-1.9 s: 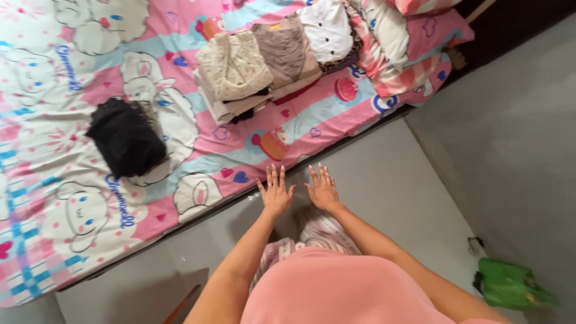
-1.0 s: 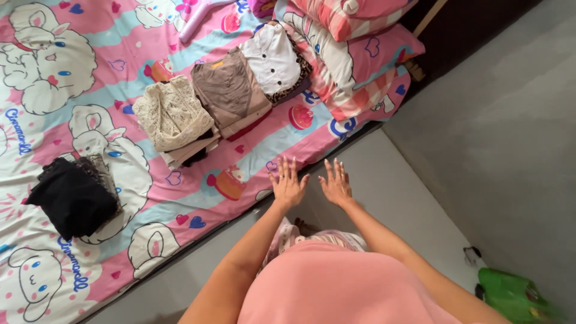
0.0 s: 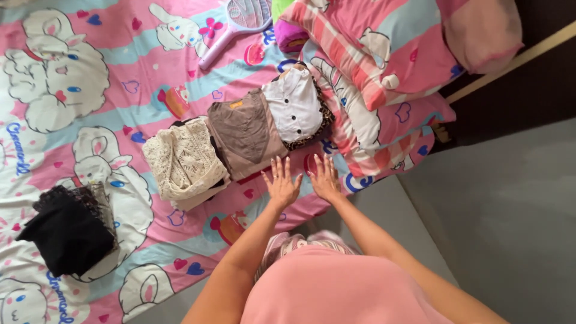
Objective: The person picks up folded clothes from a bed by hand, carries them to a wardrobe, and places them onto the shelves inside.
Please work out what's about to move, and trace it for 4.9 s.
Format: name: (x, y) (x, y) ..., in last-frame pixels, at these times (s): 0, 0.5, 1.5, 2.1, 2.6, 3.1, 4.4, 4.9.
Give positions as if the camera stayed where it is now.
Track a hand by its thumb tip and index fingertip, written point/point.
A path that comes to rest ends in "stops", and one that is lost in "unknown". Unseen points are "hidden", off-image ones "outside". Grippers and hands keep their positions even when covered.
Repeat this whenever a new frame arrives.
stack of folded clothes with white buttoned blouse and leopard print garment: (294, 106) (294, 106) (305, 103) (308, 115) (298, 124) (298, 124) (296, 136) (294, 130)
left hand: (301, 175)/(286, 157) (299, 161)/(283, 145) (300, 146)/(287, 131) (295, 103)/(276, 97) (297, 115)/(297, 102) (264, 80)/(253, 66) (304, 105)/(307, 88) (296, 73)/(290, 65)
right hand: (310, 174)/(317, 154) (302, 158)/(305, 135) (314, 114)/(307, 103) (313, 131)/(306, 112) (308, 110)/(309, 95) (322, 77)/(326, 59) (314, 94)/(324, 80) (326, 118)/(343, 111)

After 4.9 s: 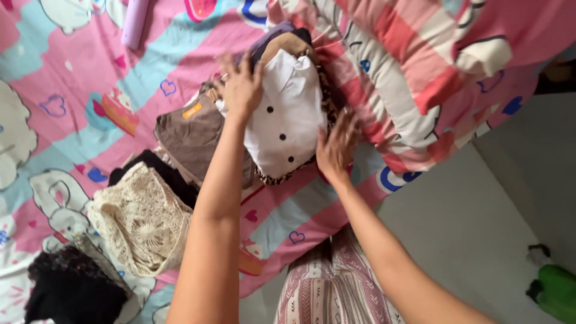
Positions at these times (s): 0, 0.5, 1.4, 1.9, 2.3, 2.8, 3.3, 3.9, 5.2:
stack of folded clothes with white buttoned blouse and leopard print garment: (282, 114) (280, 116) (282, 114) (283, 115) (286, 120) (288, 109) (287, 110) (277, 111) (286, 89)
left hand: (263, 66)/(251, 50) (310, 126)/(319, 102) (275, 137)/(265, 120) (279, 158)/(261, 143) (270, 167)/(244, 157) (295, 158)/(275, 147) (293, 155)/(271, 142) (276, 148)/(260, 132) (241, 68)/(220, 66)
right hand: (320, 129)/(344, 111) (316, 138)/(337, 119) (314, 168)/(321, 142) (321, 123)/(324, 102) (284, 156)/(271, 138) (246, 107)/(223, 95) (264, 123)/(245, 110) (279, 79)/(273, 56) (313, 32)/(316, 32)

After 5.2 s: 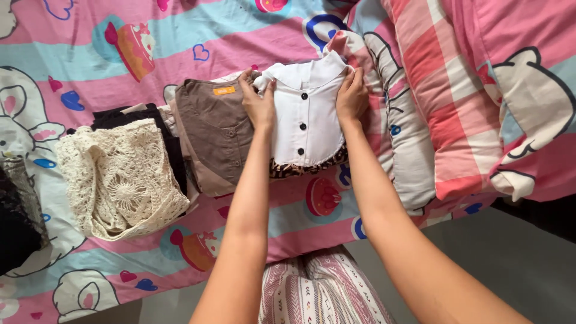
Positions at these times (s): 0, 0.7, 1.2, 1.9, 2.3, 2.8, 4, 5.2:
stack of folded clothes with white buttoned blouse and leopard print garment: (305, 114) (299, 120) (302, 122) (300, 117) (307, 116) (318, 117) (307, 179) outside
left hand: (271, 78)/(250, 68) (288, 128)/(280, 106) (293, 118)/(271, 97) (287, 113)/(255, 61) (284, 100)/(270, 71) (300, 109)/(257, 78) (297, 201)/(266, 156) outside
right hand: (350, 72)/(352, 73) (335, 111)/(356, 91) (336, 89)/(357, 68) (328, 88)/(339, 82) (353, 92)/(357, 78) (365, 88)/(361, 81) (335, 160)/(343, 126) outside

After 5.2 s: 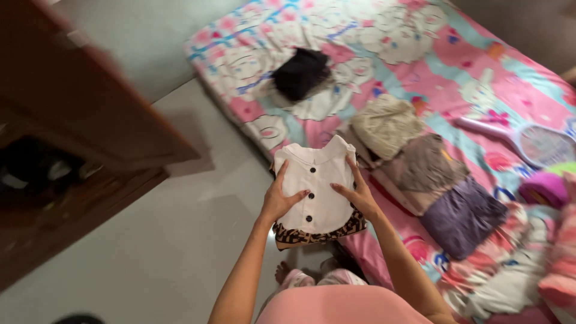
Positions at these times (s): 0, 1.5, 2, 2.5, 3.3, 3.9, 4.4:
stack of folded clothes with white buttoned blouse and leopard print garment: (314, 192) (111, 242) (29, 268) outside outside outside outside
left hand: (308, 193)/(285, 159) (98, 249)/(62, 247) (12, 278)/outside outside outside outside outside
right hand: (332, 186)/(347, 156) (113, 223)/(110, 193) (27, 250)/(28, 217) outside outside outside outside

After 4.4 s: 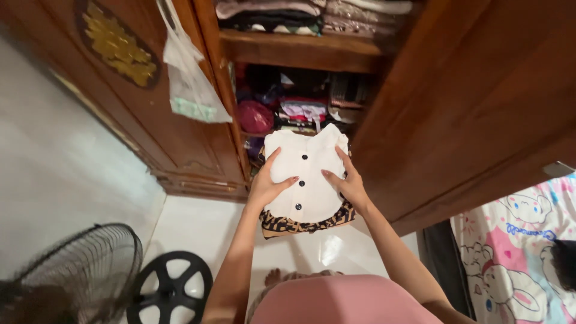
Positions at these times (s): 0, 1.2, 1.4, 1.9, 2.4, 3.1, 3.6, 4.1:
stack of folded clothes with white buttoned blouse and leopard print garment: (305, 181) outside outside outside outside outside outside outside
left hand: (297, 180)/(279, 148) outside outside outside outside outside outside outside
right hand: (323, 172)/(336, 147) outside outside outside outside outside outside outside

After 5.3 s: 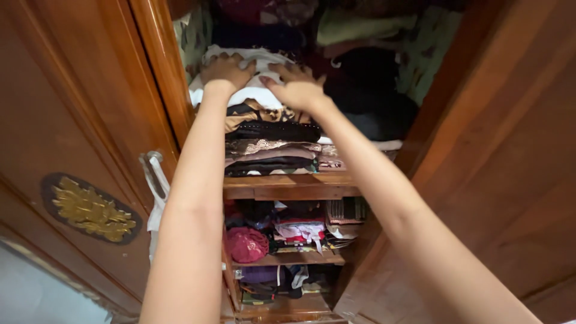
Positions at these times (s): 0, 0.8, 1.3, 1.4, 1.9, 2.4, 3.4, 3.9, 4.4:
stack of folded clothes with white buttoned blouse and leopard print garment: (258, 87) (258, 95) (264, 96) (262, 94) (262, 88) (262, 75) (262, 75) (262, 75) hidden
left hand: (254, 62)/(240, 55) (250, 63)/(236, 68) (271, 102)/(264, 64) (275, 143)/(276, 76) (259, 138)/(255, 81) (274, 191)/(258, 152) (304, 278)/(284, 252) outside outside
right hand: (263, 81)/(271, 64) (267, 69)/(272, 69) (288, 122)/(288, 84) (290, 132)/(290, 85) (294, 126)/(305, 82) (325, 165)/(339, 132) (310, 280)/(315, 251) outside outside

